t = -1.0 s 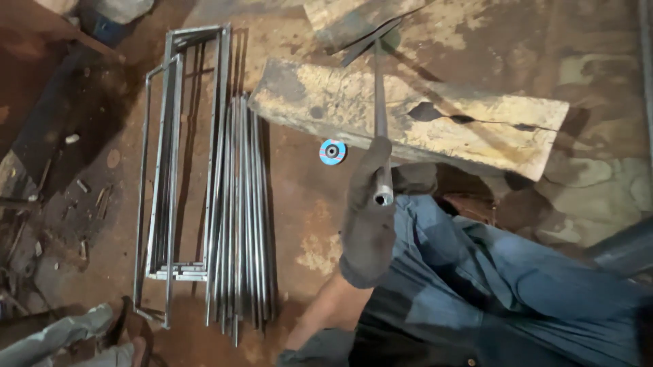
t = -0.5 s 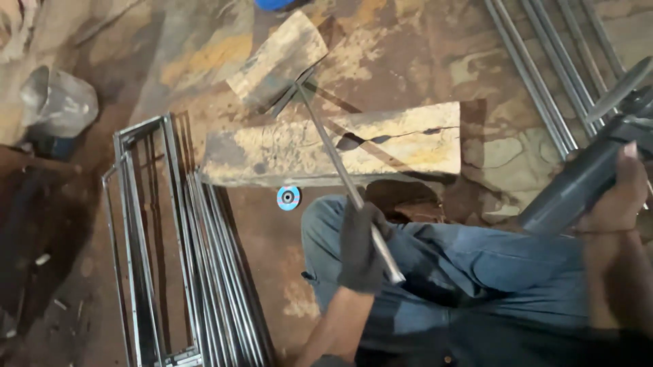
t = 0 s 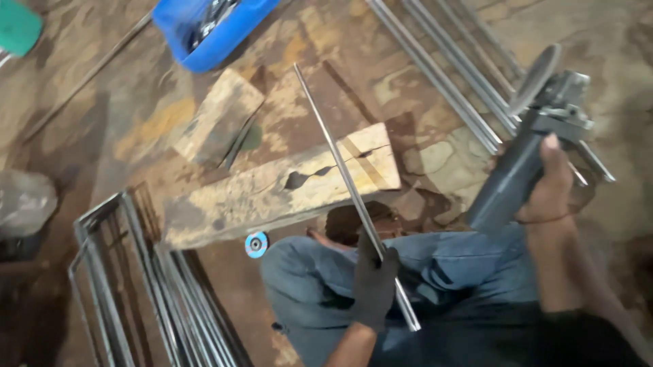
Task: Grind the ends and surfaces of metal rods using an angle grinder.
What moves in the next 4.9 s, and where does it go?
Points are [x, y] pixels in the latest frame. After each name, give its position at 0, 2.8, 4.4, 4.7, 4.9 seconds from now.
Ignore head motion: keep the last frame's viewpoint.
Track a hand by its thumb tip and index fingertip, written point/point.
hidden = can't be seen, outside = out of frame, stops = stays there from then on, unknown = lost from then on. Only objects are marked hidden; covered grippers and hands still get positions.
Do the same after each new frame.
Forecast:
steel rod: hidden hidden [161, 292] [259, 257] [269, 239]
angle grinder: [531, 143] [567, 226] hidden hidden [555, 177]
left hand: [390, 250]/[370, 223] [234, 306]/[210, 315] [204, 349]/[208, 359] [229, 296]/[223, 286] [247, 246]/[249, 238]
right hand: [556, 140]/[517, 144] [609, 178]/[582, 183] unknown

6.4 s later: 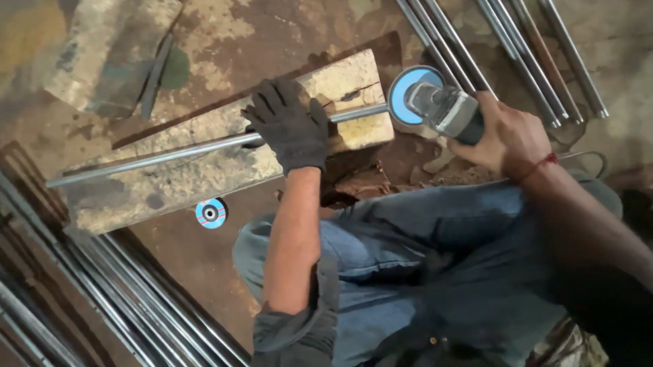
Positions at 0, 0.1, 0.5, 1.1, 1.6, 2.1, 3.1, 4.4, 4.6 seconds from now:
steel rod: [222, 144] [221, 144] [217, 134] [218, 134] [235, 154] [236, 156] [239, 130] [236, 140] [238, 137]
angle grinder: [447, 110] [445, 115] [437, 116] [433, 129] [466, 105] [452, 118] [454, 123] [447, 121] [445, 119]
left hand: [317, 104]/[278, 79] [314, 100]/[277, 74] [310, 78]/[292, 65] [308, 67]/[292, 56] [332, 118]/[299, 88] [337, 123]/[304, 95] [327, 68]/[306, 52] [329, 90]/[303, 60] [328, 82]/[302, 51]
right hand: [450, 146]/[477, 107] [447, 147]/[476, 112] [441, 149]/[467, 110] [441, 159]/[461, 119] [470, 142]/[500, 100] [462, 152]/[487, 107] [461, 153]/[485, 114] [457, 154]/[474, 106] [456, 152]/[474, 108]

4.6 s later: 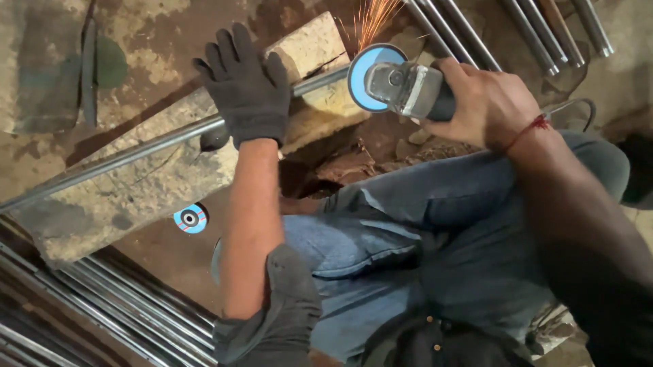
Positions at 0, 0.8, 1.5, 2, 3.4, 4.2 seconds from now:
steel rod: [179, 137] [192, 148] [189, 155] [187, 138] [175, 140] [162, 156]
angle grinder: [410, 89] [428, 75] [416, 98] [411, 95] [484, 115] [421, 132]
left hand: [274, 58]/[234, 23] [295, 87]/[250, 54] [304, 98]/[257, 68] [283, 56]/[242, 27] [255, 35]/[245, 48] [260, 73]/[219, 55]
right hand: [425, 126]/[441, 72] [438, 113]/[466, 61] [435, 132]/[452, 74] [425, 135]/[446, 73] [498, 100]/[468, 99] [415, 107]/[401, 127]

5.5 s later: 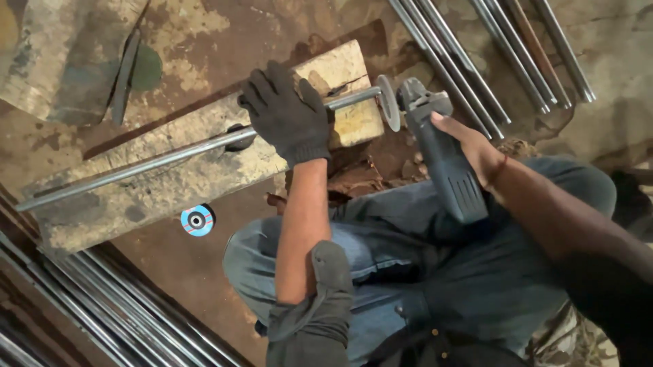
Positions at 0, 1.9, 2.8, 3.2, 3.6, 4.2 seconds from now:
steel rod: [201, 148] [260, 133] [113, 186] [201, 164] [210, 161] [208, 154]
angle grinder: [437, 143] hidden [489, 94] [526, 104] [510, 104] [441, 99]
left hand: [304, 81]/[271, 62] [284, 119]/[281, 109] outside [83, 197]/[100, 192] [126, 188]/[104, 213] [312, 123]/[286, 94]

